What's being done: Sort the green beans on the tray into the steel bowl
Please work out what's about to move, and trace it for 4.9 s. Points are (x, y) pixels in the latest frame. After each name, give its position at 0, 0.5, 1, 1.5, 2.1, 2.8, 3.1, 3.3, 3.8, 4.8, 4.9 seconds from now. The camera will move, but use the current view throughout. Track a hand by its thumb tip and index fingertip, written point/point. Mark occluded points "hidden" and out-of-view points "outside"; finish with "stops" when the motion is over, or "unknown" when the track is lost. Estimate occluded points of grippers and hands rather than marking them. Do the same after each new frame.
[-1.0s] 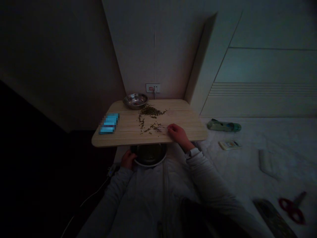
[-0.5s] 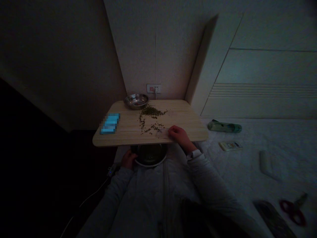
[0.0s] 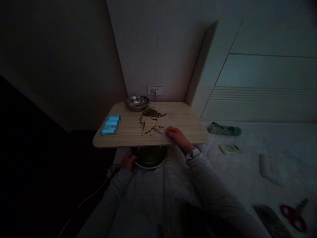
clear plastic scraper: (160, 133) (153, 128) (151, 128) (151, 129) (152, 129) (153, 130) (153, 131) (152, 132) (151, 133) (151, 135) (151, 135)
right hand: (165, 132)/(165, 135) (159, 127)/(157, 127) (157, 129)/(155, 128) (157, 129)/(155, 129) (158, 128)/(156, 129) (158, 129)/(157, 130) (159, 129)/(157, 131) (159, 129)/(158, 131) (157, 130)/(157, 132) stops

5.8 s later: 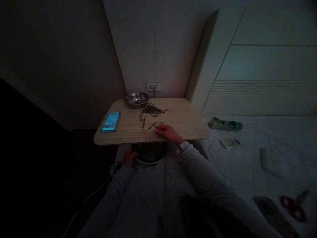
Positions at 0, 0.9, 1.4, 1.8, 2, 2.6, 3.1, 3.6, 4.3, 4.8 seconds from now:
clear plastic scraper: (152, 136) (154, 128) (153, 127) (154, 127) (153, 128) (151, 127) stops
right hand: (157, 132)/(156, 134) (159, 127)/(159, 128) (159, 126)/(158, 128) (158, 127)/(157, 128) (158, 127)/(157, 128) (156, 127)/(155, 127) stops

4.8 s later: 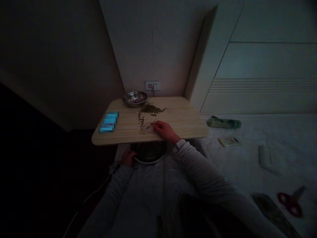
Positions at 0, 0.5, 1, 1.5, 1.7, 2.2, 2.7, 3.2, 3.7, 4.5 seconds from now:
clear plastic scraper: (148, 128) (144, 127) (142, 132) (142, 135) (142, 137) (163, 119) (164, 123) (161, 127) (159, 125) (159, 125)
scattered green mung beans: (147, 128) (144, 129) (144, 130) (149, 126) (154, 125) stops
right hand: (153, 127)/(152, 127) (150, 126)/(149, 126) (148, 128)/(145, 126) (148, 130)/(145, 129) (149, 131)/(146, 131) (168, 117)/(167, 119) (171, 121)/(170, 124) (167, 125)/(166, 127) stops

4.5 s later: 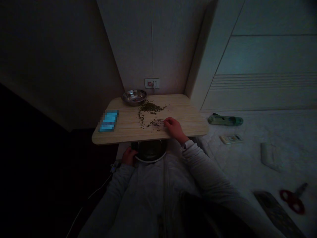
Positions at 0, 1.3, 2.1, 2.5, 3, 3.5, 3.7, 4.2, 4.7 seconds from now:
clear plastic scraper: (158, 123) (153, 133) (161, 122) (163, 123) (163, 121) (162, 124) stops
large steel bowl with beans: (150, 149) (151, 151) (162, 152) (157, 151) stops
left hand: (137, 151)/(136, 150) (137, 152)/(137, 148) (147, 152)/(147, 148) (144, 152)/(144, 149) stops
right hand: (165, 122)/(164, 124) (158, 130)/(158, 132) (167, 121)/(167, 124) (170, 120)/(169, 123) (169, 119)/(168, 120) (168, 121)/(166, 122) stops

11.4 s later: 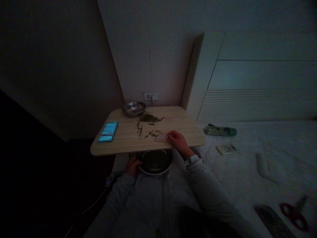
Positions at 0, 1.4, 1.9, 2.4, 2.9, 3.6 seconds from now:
right hand: (168, 136)/(167, 137) (166, 137)/(165, 139) (164, 139)/(163, 140) (165, 138)/(164, 139) (163, 141)/(164, 142) (167, 141)/(168, 141)

